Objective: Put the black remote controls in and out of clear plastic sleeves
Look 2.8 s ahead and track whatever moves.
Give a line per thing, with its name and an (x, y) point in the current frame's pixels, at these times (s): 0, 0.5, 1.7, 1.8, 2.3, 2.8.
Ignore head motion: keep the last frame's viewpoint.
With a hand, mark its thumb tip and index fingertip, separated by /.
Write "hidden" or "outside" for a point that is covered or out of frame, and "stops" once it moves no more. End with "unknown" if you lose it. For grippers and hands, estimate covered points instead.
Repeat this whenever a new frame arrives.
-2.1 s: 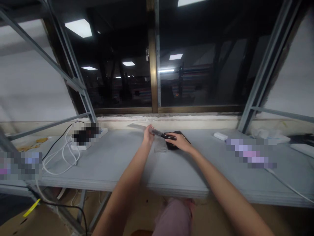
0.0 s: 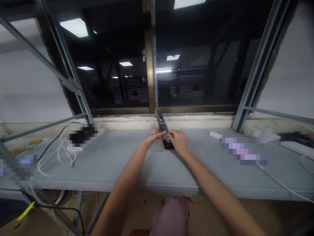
black remote control: (162, 125) hidden (133, 138) stops
clear plastic sleeve: (162, 125) hidden (132, 140) stops
clear plastic sleeve: (158, 146) (158, 146) (154, 146) (154, 146) (160, 130) (159, 131)
right hand: (168, 134)/(168, 134) (158, 153)/(156, 148) unknown

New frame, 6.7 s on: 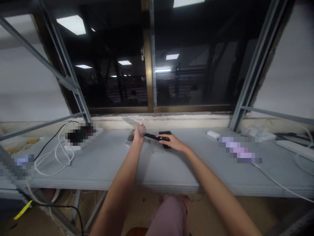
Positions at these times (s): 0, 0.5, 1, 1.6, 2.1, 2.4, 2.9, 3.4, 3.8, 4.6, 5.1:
black remote control: (157, 138) (158, 136) (165, 141) (163, 143) (166, 139) (167, 139) (168, 138) (164, 139) (169, 136) (154, 135) (154, 134)
clear plastic sleeve: (134, 125) (137, 128) (151, 123) (149, 120) (156, 121) (160, 122) (159, 121) (156, 123) (162, 122) (140, 128) (136, 128)
left hand: (139, 122)/(143, 123) (150, 125)/(146, 123) (159, 124)/(158, 120) (154, 121)/(154, 117) (149, 122)/(145, 124) (160, 127)/(156, 128) (165, 129)/(162, 131) (162, 122)/(164, 123) (164, 124)/(166, 124) (144, 121)/(147, 121) (138, 122)/(145, 119)
right hand: (160, 141)/(157, 136) (160, 141)/(159, 131) (160, 135)/(158, 130) (158, 138)/(160, 134) (162, 133)/(167, 131) (163, 132)/(168, 130) (166, 130)/(167, 128) (161, 133)/(163, 133) (166, 128)/(167, 131) (158, 148)/(155, 128) (158, 141)/(154, 136)

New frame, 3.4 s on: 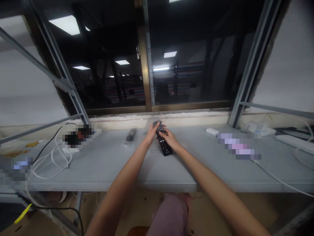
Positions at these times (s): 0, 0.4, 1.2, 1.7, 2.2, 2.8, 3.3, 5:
black remote control: (162, 138) (167, 134) (152, 134) (151, 134) (153, 128) (149, 131) (150, 132) (154, 128)
clear plastic sleeve: (154, 123) (160, 121) (138, 128) (134, 128) (148, 120) (141, 126) (146, 130) (152, 125)
left hand: (160, 121)/(162, 122) (161, 123)/(164, 123) (141, 121)/(145, 120) (136, 122)/(143, 119) (149, 119)/(156, 118) (139, 120)/(147, 118) (141, 123)/(147, 121) (153, 122)/(151, 124)
right hand: (159, 132)/(161, 132) (164, 127)/(165, 130) (156, 148)/(153, 127) (156, 140)/(151, 135) (155, 138)/(157, 122) (154, 142)/(153, 128) (154, 141)/(153, 135) (157, 136)/(157, 130)

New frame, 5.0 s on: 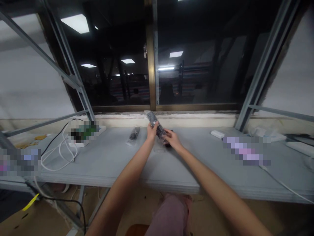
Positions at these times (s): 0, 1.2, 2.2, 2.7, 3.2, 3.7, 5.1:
black remote control: (158, 127) (153, 119) (158, 120) (157, 119) (153, 121) (154, 122) (161, 123)
clear plastic sleeve: (156, 125) (153, 119) (157, 119) (155, 117) (150, 119) (150, 119) (160, 121)
left hand: (157, 121)/(155, 123) (155, 119)/(150, 121) (161, 119)/(156, 118) (164, 119)/(154, 114) (141, 112)/(148, 110) (146, 113)/(149, 110) (160, 119)/(166, 121)
right hand: (161, 136)/(161, 129) (169, 128)/(171, 131) (170, 126)/(169, 126) (168, 126)/(168, 129) (164, 128)/(164, 131) (164, 129)/(167, 132) (162, 133)/(164, 128)

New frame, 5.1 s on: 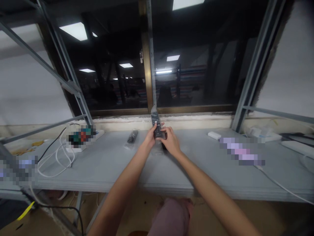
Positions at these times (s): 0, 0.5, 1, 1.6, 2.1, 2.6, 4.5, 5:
black remote control: (158, 127) (165, 125) (162, 125) (152, 125) (140, 137) hidden (135, 139) (135, 139)
clear plastic sleeve: (158, 124) (165, 124) (162, 125) (152, 126) (139, 138) hidden (134, 141) (134, 141)
black remote control: (173, 139) (173, 139) (173, 139) (173, 139) (173, 139) (173, 139) (166, 139) (170, 134)
clear plastic sleeve: (157, 149) (157, 149) (157, 149) (157, 149) (157, 149) (153, 140) (144, 129) (144, 129)
left hand: (157, 122)/(163, 124) (166, 129)/(165, 130) (166, 129)/(166, 129) (156, 132)/(154, 130) (140, 142)/(139, 135) (148, 141)/(143, 141) (143, 127)/(147, 127) (141, 129)/(149, 128)
right hand: (159, 136)/(161, 131) (165, 133)/(164, 132) (168, 132)/(166, 128) (159, 139)/(156, 135) (155, 155)/(151, 148) (161, 140)/(160, 141) (169, 141)/(169, 139) (174, 131)/(170, 136)

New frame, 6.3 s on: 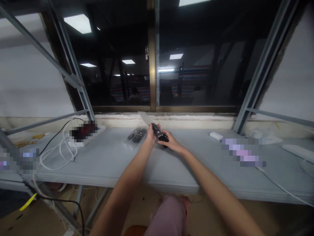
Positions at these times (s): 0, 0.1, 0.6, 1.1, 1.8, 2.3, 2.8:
black remote control: (160, 134) (159, 134) (164, 128) (162, 129) (162, 134) (148, 134) (148, 134)
clear plastic sleeve: (147, 120) (148, 119) (161, 124) (161, 129) (162, 134) (152, 137) (148, 137)
left hand: (149, 123)/(157, 123) (149, 124)/(157, 122) (160, 124)/(168, 125) (161, 126)/(165, 128) (160, 131)/(160, 131) (153, 130)/(153, 130) (148, 129)/(147, 129)
right hand: (159, 143)/(160, 130) (159, 147)/(159, 129) (164, 135)/(164, 127) (167, 133)/(167, 130) (166, 136)/(165, 132) (166, 141)/(159, 140) unknown

